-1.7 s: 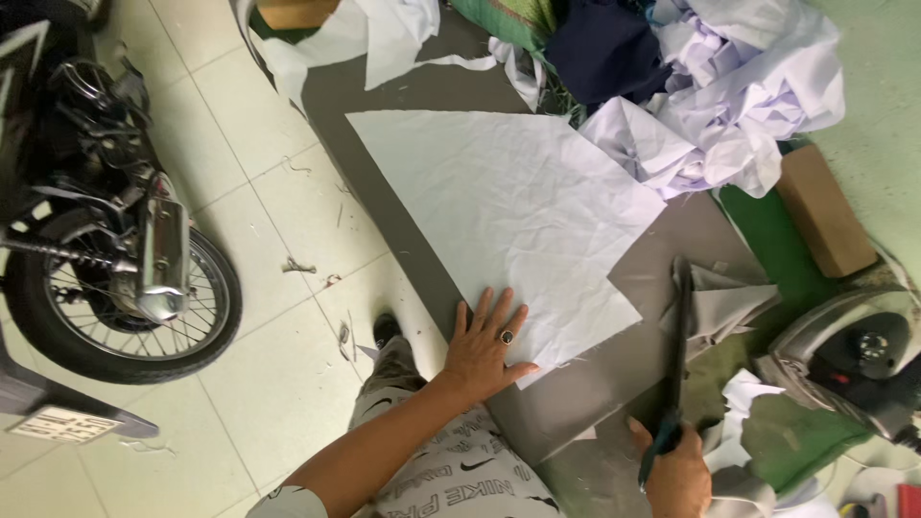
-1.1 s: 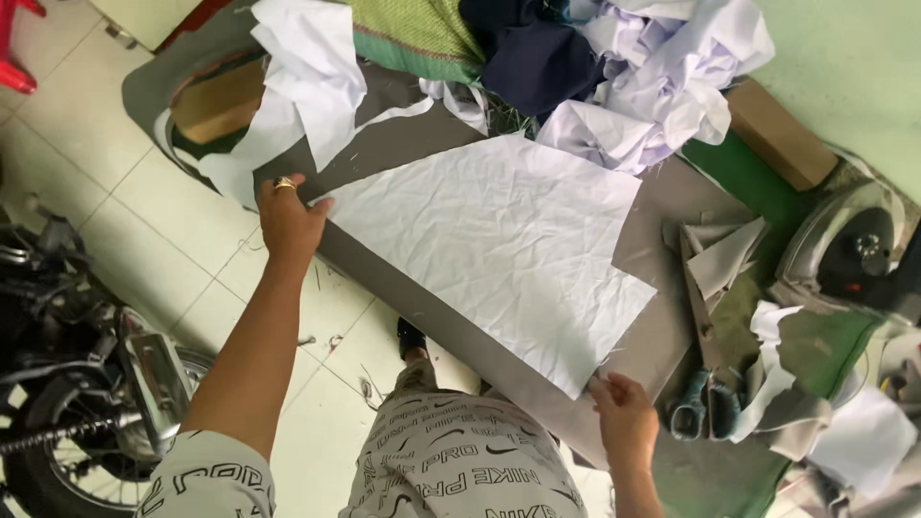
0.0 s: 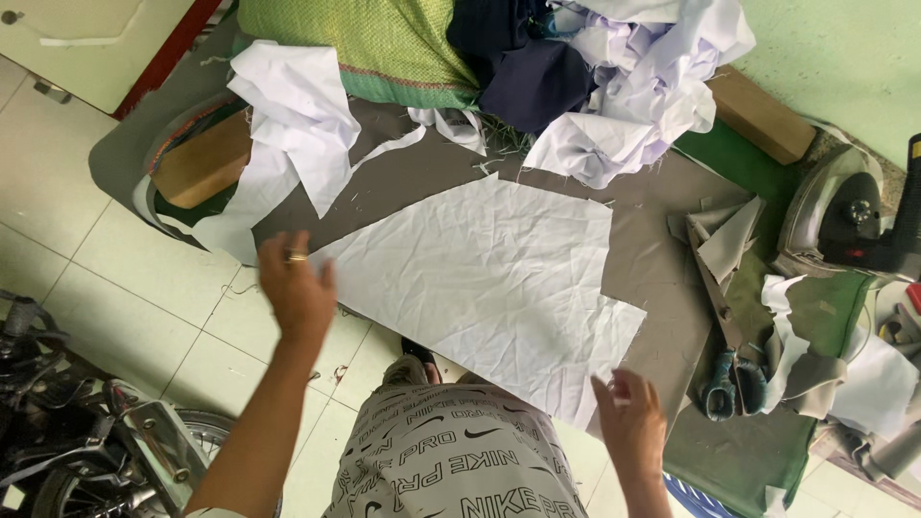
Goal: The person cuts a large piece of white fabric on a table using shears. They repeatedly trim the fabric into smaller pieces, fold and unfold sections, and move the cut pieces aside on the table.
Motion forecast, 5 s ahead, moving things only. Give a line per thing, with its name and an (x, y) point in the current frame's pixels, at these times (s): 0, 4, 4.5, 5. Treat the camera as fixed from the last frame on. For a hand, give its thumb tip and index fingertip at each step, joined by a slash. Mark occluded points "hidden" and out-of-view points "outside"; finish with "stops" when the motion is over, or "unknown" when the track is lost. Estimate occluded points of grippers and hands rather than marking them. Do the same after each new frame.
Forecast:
large tailor's shears: (724, 324) hidden (661, 333) (662, 327)
left hand: (330, 265)/(304, 241) (621, 352)/(568, 315) (635, 353)/(588, 313) (638, 354)/(588, 313)

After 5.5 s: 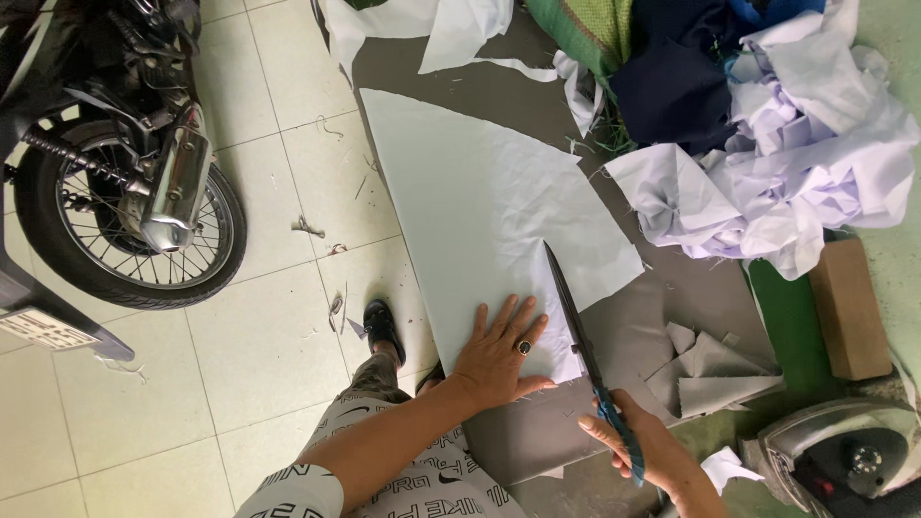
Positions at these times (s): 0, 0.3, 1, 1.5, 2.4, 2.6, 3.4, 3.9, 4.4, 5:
large tailor's shears: (586, 353) (572, 324) (540, 246) (517, 200) (673, 412) (661, 356) (700, 188) stops
wrinkled white fabric panel: (486, 223) (486, 223) (486, 223) (486, 223) (486, 223) (486, 223) (480, 241) (493, 280) (488, 284) (528, 255)
angular white fabric offcut: hidden hidden hidden hidden (584, 215) (584, 215) (584, 215) (571, 219) (490, 28) outside
left hand: (552, 392)/(545, 323) (553, 393)/(546, 324) (553, 391)/(546, 322) (553, 391)/(544, 321) (589, 296)/(580, 300) (572, 127)/(575, 138) (553, 218)/(547, 223) (522, 159)/(525, 137) outside (470, 176)/(462, 173)
right hand: (582, 424)/(592, 418) (576, 390)/(583, 391) (551, 320)/(564, 337) (534, 268)/(550, 293) (577, 474)/(635, 459) (567, 475)/(630, 468) (507, 379)/(511, 401) (533, 436)/(542, 448) (522, 425)/(515, 433) (644, 386)/(640, 395)

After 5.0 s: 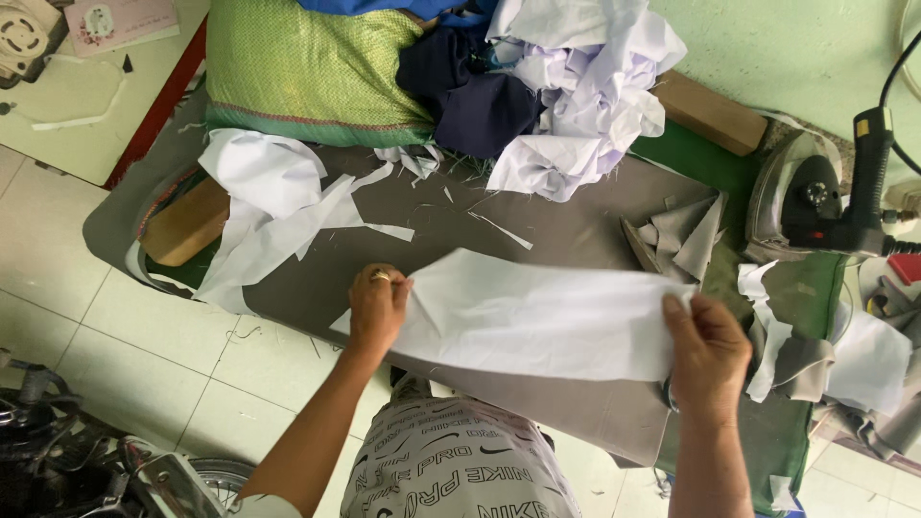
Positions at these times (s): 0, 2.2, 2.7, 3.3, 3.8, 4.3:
large tailor's shears: (642, 253) hidden (421, 416) (387, 383) (387, 356) (405, 335)
wrinkled white fabric panel: (525, 317) (482, 271) (493, 275) (495, 274) (505, 274) (516, 275)
left hand: (409, 286)/(402, 291) (380, 339)/(376, 337) (395, 358)/(390, 349) (393, 355)/(389, 346) (394, 350)/(393, 345) (385, 325)/(384, 325)

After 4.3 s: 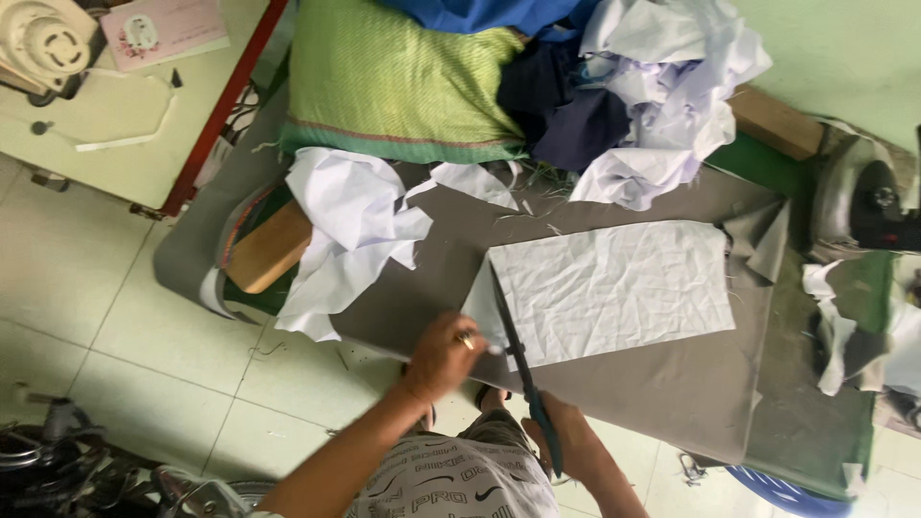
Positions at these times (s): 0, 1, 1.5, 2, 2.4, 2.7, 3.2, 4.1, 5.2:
large tailor's shears: (521, 360) hidden hidden hidden (807, 370) stops
wrinkled white fabric panel: (612, 291) (653, 287) (655, 284) (691, 263) (707, 271) stops
angular white fabric offcut: (348, 194) (348, 194) (348, 194) (401, 208) (456, 226) stops
curved white fabric scrap: (331, 270) (331, 270) (347, 247) (490, 140) (584, 333) (582, 331) (591, 338) (582, 281) (523, 328)
small white fabric triangle: (482, 305) (430, 216) (430, 216) hidden hidden hidden hidden hidden hidden
left hand: (476, 346)/(475, 346) (551, 341)/(553, 346) (329, 214)/(306, 220) (604, 190)/(591, 200) (532, 338)/(529, 344) (531, 289)/(511, 285) (484, 265)/(468, 271) (467, 216)/(464, 207) (427, 352)/(405, 361)
right hand: (527, 428)/(527, 416) (703, 348)/(715, 330) (568, 331)/(619, 303) (633, 284)/(669, 263) (697, 339)/(707, 330) (588, 339)/(604, 342) (716, 378)/(714, 380) (735, 341)/(738, 314) (665, 357)/(671, 357)

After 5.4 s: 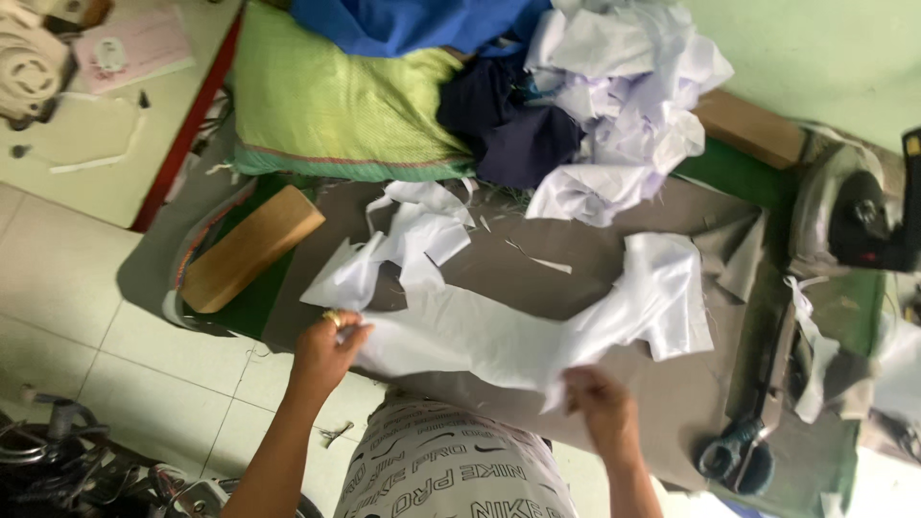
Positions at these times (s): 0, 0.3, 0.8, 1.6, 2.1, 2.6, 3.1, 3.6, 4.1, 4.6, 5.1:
curved white fabric scrap: (468, 338) (445, 328) (437, 272) (452, 336) (449, 297) (351, 197) (361, 209) (351, 223) stops
long white fabric strip: hidden hidden hidden hidden (681, 83) (688, 70) outside (526, 261) (553, 233) (475, 260) (565, 176)
left hand: (371, 335)/(361, 329) (295, 279)/(289, 277) (264, 277)/(265, 274) (394, 288)/(393, 259) (414, 286)/(435, 267) (380, 238)/(373, 228) (394, 228)/(385, 222) (424, 243)/(473, 266) (481, 349)/(482, 349) (324, 408)/(320, 397) (314, 280)/(298, 278)
right hand: (576, 401)/(569, 393) (589, 380)/(598, 379) (588, 339)/(602, 338) (516, 341)/(512, 341) (485, 309)/(484, 294) (716, 93)/(732, 71) outside (467, 402)/(449, 361) (602, 236)/(588, 235) (605, 207)/(568, 216) (887, 106)/(867, 127)

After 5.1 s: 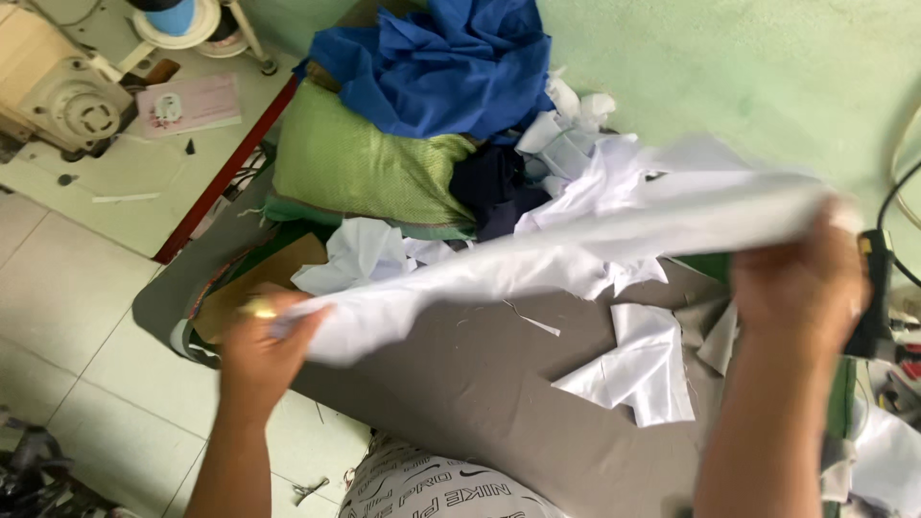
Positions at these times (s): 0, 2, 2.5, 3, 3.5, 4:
long white fabric strip: (554, 252) (586, 210) (586, 210) (586, 210) hidden hidden
large white fabric remnant with curved edge: hidden (626, 349) (605, 444) (660, 453) (448, 265) (501, 365)
left hand: (324, 324)/(310, 321) (590, 307)/(622, 299) (524, 361)/(539, 355) (612, 452)/(621, 441) (233, 216)/(254, 156) (365, 357)/(367, 377)
right hand: (810, 220)/(797, 234) (504, 492)/(478, 452) outside/(666, 494) unknown

